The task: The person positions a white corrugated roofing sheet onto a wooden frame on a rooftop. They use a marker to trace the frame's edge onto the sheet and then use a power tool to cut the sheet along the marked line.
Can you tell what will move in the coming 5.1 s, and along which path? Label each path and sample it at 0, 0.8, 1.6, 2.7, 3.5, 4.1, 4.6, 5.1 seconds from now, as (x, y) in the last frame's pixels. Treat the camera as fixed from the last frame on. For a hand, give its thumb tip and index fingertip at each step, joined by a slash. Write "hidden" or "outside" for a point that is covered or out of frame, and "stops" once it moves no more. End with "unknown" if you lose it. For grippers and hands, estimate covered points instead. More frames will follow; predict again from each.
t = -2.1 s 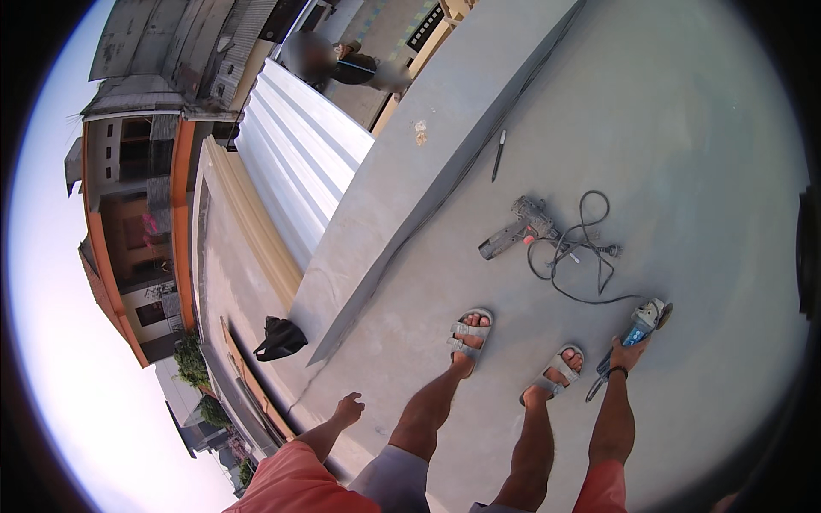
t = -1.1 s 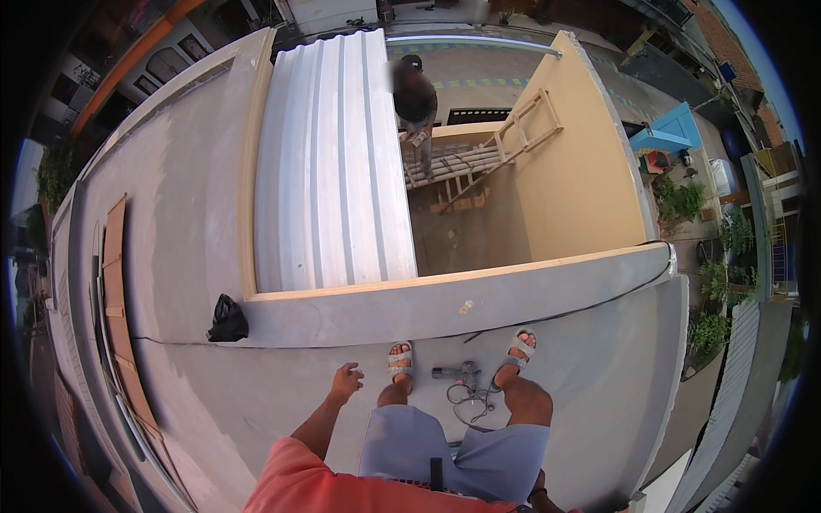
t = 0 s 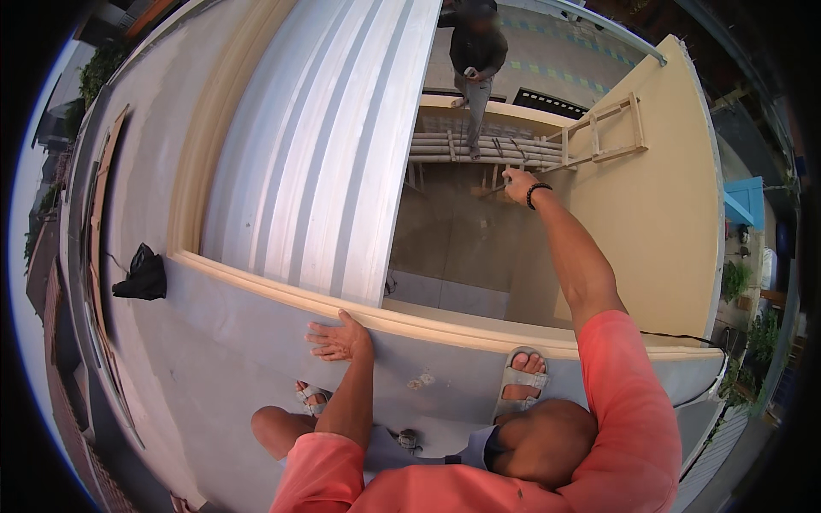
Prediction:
white power strip with blue cord: hidden hidden hidden hidden (435, 185) (435, 185) (356, 135) (462, 143)
left hand: (342, 311)/(308, 325) (342, 316)/(308, 327) (347, 319)/(311, 330) (307, 290)/(303, 285) (306, 299)/(302, 293) (319, 293)/(314, 287) (331, 299)/(326, 292) (332, 294)/(328, 285)
right hand: (511, 187)/(507, 172) (524, 180)/(520, 168) (516, 188)/(511, 180) (463, 158)/(463, 144) (463, 145)/(464, 161) (362, 154)/(376, 129) (333, 154)/(350, 132) (401, 167)/(406, 142)

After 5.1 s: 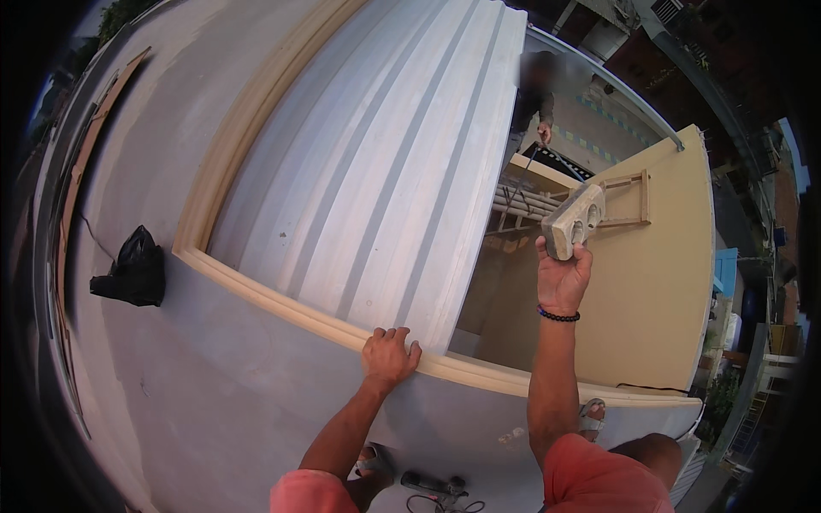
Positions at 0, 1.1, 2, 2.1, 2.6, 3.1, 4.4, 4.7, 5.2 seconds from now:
white corrugated roofing sheet: (382, 173) (382, 173) (382, 173) (382, 173) (382, 173) (382, 173) (382, 173) (382, 173) (363, 202)
white power strip with blue cord: (573, 219) hidden outside outside outside outside hidden hidden hidden
left hand: (413, 346)/(405, 335) (663, 442)/(651, 432) outside outside (306, 466)/(312, 465) (326, 464)/(332, 465) (187, 356)/(190, 343) (226, 295)/(228, 278) (235, 301)/(239, 289)

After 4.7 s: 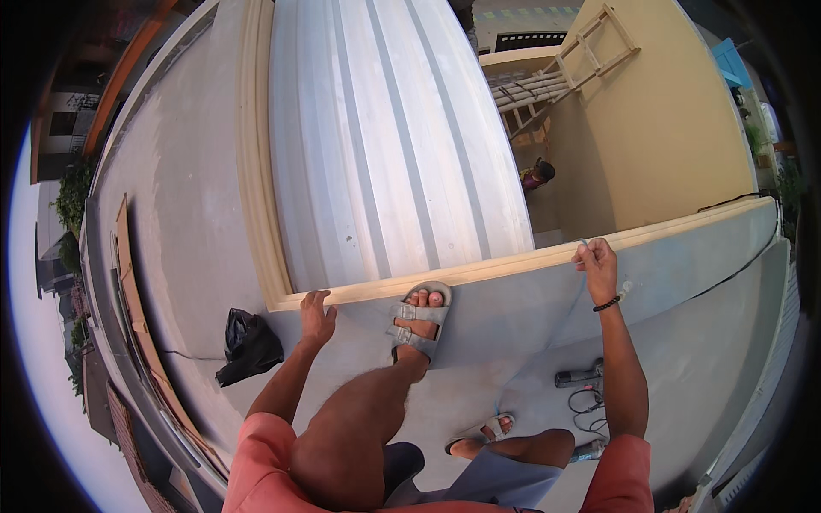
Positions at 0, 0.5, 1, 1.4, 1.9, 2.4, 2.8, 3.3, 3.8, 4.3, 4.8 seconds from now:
white corrugated roofing sheet: (385, 135) (392, 163) (389, 150) (388, 154) (398, 125) (373, 100) (347, 97) (350, 100) (376, 94) (377, 86) (352, 84)
left hand: (333, 308)/(327, 294) (343, 308)/(340, 297) (349, 304)/(345, 293) (349, 300)/(344, 292) (347, 258)/(351, 268) (327, 259)/(341, 255) (285, 261)/(300, 242) (219, 294)/(241, 274) (249, 182)/(251, 199) (200, 187)/(203, 203) (158, 242)/(162, 259)
right hand: (580, 249)/(585, 250) (517, 235)/(535, 227) (519, 203)/(535, 201) (526, 196)/(544, 194) (571, 141)/(583, 140) (607, 95)/(624, 100) (627, 73)/(643, 82) (630, 97)/(648, 104) (650, 117)/(664, 121) (682, 108)/(688, 125) (746, 147)/(760, 162)

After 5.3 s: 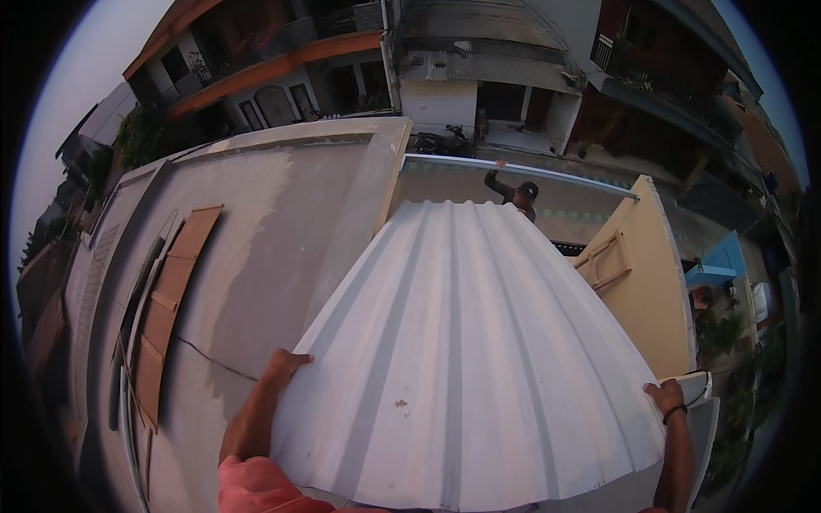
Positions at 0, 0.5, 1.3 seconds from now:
white corrugated roofing sheet: (462, 346) (449, 446) outside
left hand: (311, 359)/(298, 365) (286, 433)/(270, 432) (245, 457)/(229, 444)
right hand: (646, 390)/(661, 392) (642, 485)/(656, 487) outside

